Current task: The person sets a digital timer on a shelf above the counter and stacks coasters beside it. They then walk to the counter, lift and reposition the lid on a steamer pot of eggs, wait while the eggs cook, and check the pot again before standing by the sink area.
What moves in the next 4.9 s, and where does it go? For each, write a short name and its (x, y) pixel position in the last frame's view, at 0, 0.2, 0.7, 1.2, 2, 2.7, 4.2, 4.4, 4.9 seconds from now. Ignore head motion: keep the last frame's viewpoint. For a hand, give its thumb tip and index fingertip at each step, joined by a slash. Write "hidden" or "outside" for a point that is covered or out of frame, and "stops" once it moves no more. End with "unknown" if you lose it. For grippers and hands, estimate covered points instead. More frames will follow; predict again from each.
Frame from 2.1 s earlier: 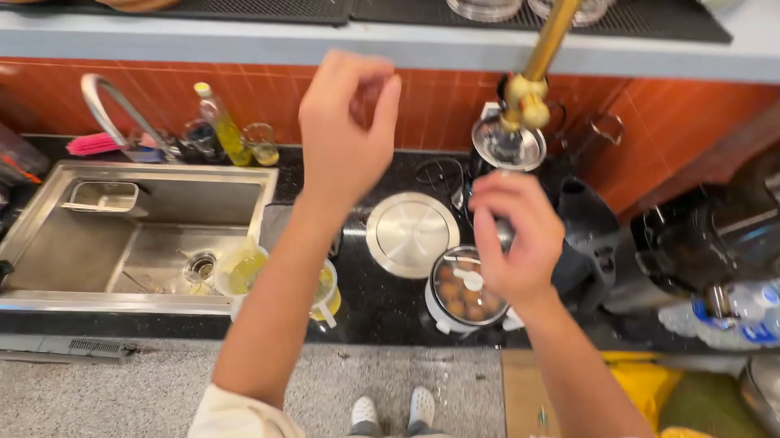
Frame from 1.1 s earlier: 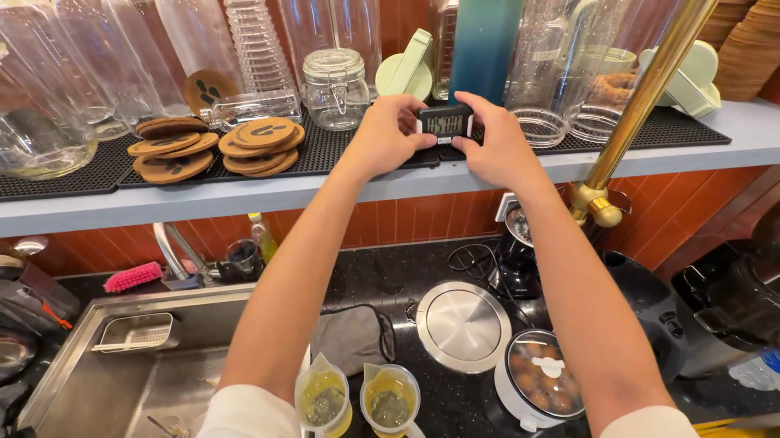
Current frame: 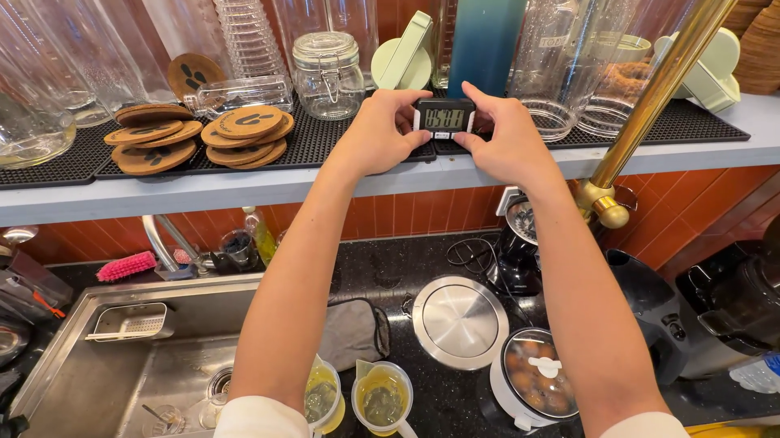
right hand: (456, 140)/(461, 80) (461, 138)/(463, 82) (458, 144)/(466, 83) (460, 141)/(466, 83) (459, 143)/(466, 83) (462, 143)/(467, 87) (462, 142)/(467, 115) stops

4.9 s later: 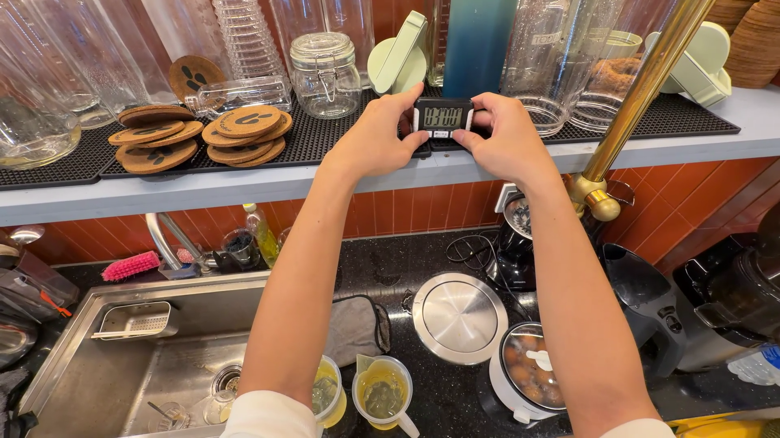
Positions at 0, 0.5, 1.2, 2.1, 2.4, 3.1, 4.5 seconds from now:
black digital timer: (442, 118) (443, 118) (442, 119) (442, 118) (443, 118) (443, 119) (458, 99)
left hand: (424, 139)/(425, 80) (424, 136)/(425, 80) (435, 137)/(423, 79) (422, 116)/(425, 88) (422, 115)/(430, 102) (421, 125)/(426, 112) (439, 106)/(425, 94)
right hand: (456, 136)/(459, 112) (457, 138)/(458, 111) (456, 139)/(456, 111) (453, 141)/(447, 109) (455, 142)/(449, 111) (456, 141)/(451, 106) (460, 147)/(458, 141)

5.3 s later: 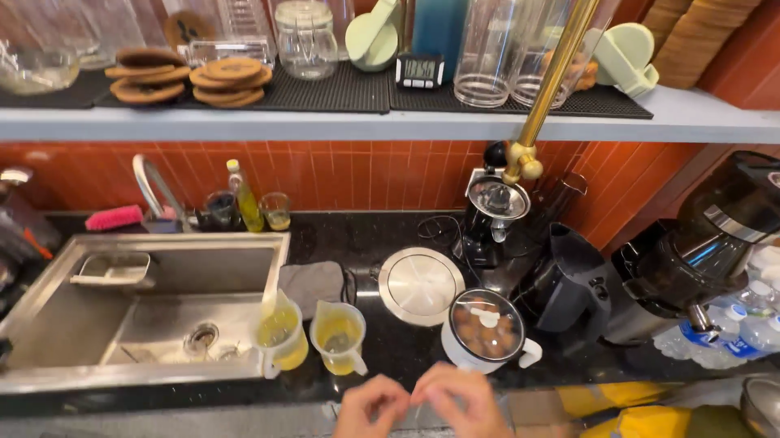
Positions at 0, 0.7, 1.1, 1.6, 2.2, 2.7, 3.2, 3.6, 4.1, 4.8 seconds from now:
stack of round brown coasters: (147, 77) (147, 77) (147, 77) (172, 102) (47, 42) (85, 52) (145, 92) (139, 94) (147, 92) (138, 87)
stack of round brown coasters: (230, 83) (230, 83) (230, 83) (190, 86) outside stops
left hand: (402, 410)/(402, 408) outside (109, 282)/(100, 278) (150, 58)/(145, 56) (18, 45)/(7, 13) (70, 83)/(45, 40) (127, 93)/(128, 71) (129, 105)/(135, 81) (143, 103)/(155, 55) (117, 63)/(144, 51)
right hand: (430, 396)/(425, 404) outside (260, 237)/(261, 219) (194, 123)/(226, 73) (107, 87)/(116, 24) (98, 87)/(108, 9) (140, 117)/(164, 90) (139, 128)/(156, 96) (140, 130)/(161, 81) (129, 126)/(148, 100)

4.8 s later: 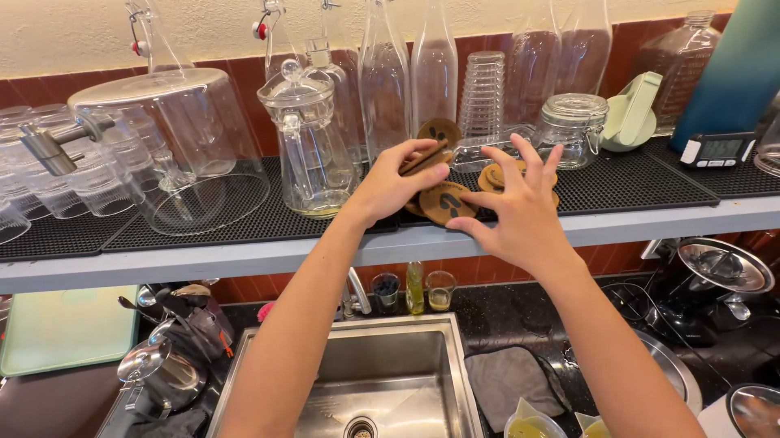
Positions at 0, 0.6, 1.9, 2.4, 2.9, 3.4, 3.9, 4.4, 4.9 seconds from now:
stack of round brown coasters: (435, 183) (444, 193) (440, 187) (433, 186) (410, 182) (428, 196) stops
single round brown coaster: (439, 134) (439, 134) (439, 134) (439, 134) (439, 134) (439, 134) (433, 142) (433, 145) (428, 118)
left hand: (441, 164)/(435, 145) (457, 221)/(442, 163) (419, 144)/(430, 154) (401, 129)/(419, 153) (362, 135)/(396, 141) (446, 173)/(406, 164) (449, 214)/(413, 160) (456, 221)/(406, 155) (450, 214)/(404, 157)
right hand: (450, 229)/(464, 198) (461, 230)/(468, 215) (450, 152)/(434, 160) (457, 161)/(439, 154) (466, 157)/(457, 145) (468, 160)/(460, 151) (452, 111)/(442, 99) (439, 142)/(439, 126) (449, 103)/(453, 97)

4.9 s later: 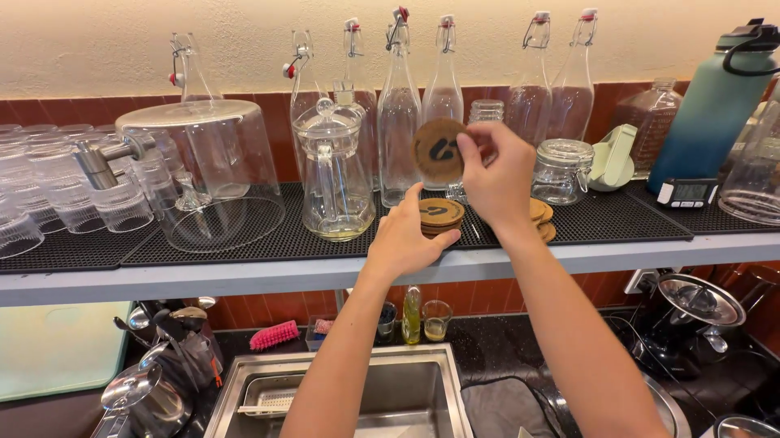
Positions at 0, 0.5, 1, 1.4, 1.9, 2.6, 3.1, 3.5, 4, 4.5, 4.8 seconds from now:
stack of round brown coasters: (439, 217) (424, 205) (434, 215) (436, 216) (435, 215) (435, 219) (443, 220) (450, 218) (438, 219) stops
stack of round brown coasters: (540, 219) (540, 219) (540, 219) (540, 219) (540, 219) (540, 219) (540, 219) (540, 219) (585, 217) (589, 218) (593, 217)
single round brown coaster: (441, 150) (425, 194) (435, 207) (435, 207) (435, 207) hidden hidden hidden hidden hidden hidden
small clear glass bottle: (515, 178) (515, 178) (461, 184) (478, 121) (483, 160) (482, 153) stops
left hand: (458, 235)/(415, 183) (457, 237)/(394, 175) (455, 232)/(409, 188) (456, 231)/(411, 189) (455, 231)/(410, 190) (453, 221)/(411, 188) (439, 179)/(430, 189) (433, 175)/(429, 194) (557, 249)/(541, 173) (545, 247)/(517, 211) (545, 247)/(524, 204)
right hand: (461, 138)/(465, 132) (448, 185)/(446, 188) (468, 200)/(452, 172) (474, 129)/(474, 90) (475, 142)/(490, 123) (463, 169)/(464, 156) (456, 201)/(455, 190) (474, 205)/(485, 183) (575, 219)/(571, 196) (567, 232)/(564, 204) (564, 233)/(568, 201)

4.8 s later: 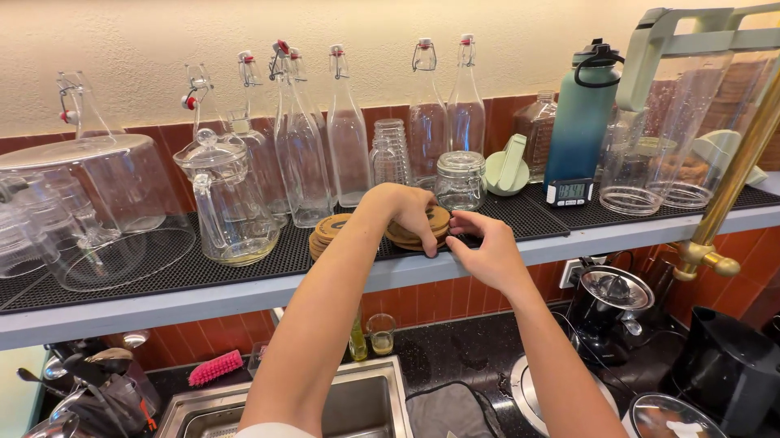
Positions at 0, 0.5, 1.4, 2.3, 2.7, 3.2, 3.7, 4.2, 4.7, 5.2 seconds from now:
stack of round brown coasters: (329, 234) (329, 234) (329, 234) (336, 234) (334, 233) (325, 238) (315, 251) (326, 260) (587, 361) outside
stack of round brown coasters: (420, 227) (423, 226) (339, 208) (328, 215) hidden hidden hidden hidden hidden hidden
left hand: (431, 255)/(422, 216) (428, 253)/(436, 204) (355, 248)/(378, 185) (345, 265)/(338, 187) (298, 196)/(326, 211) (290, 227)/(313, 215) (302, 236)/(318, 222) (329, 234)/(337, 227) (556, 321)/(552, 284) outside
right hand: (449, 240)/(453, 210) (470, 221)/(463, 209) (391, 195)/(392, 170) (359, 199)/(350, 202) (350, 193)/(333, 204) (348, 214)/(336, 206) (329, 243)/(323, 216) (345, 254)/(335, 222) (659, 363)/(630, 296) outside

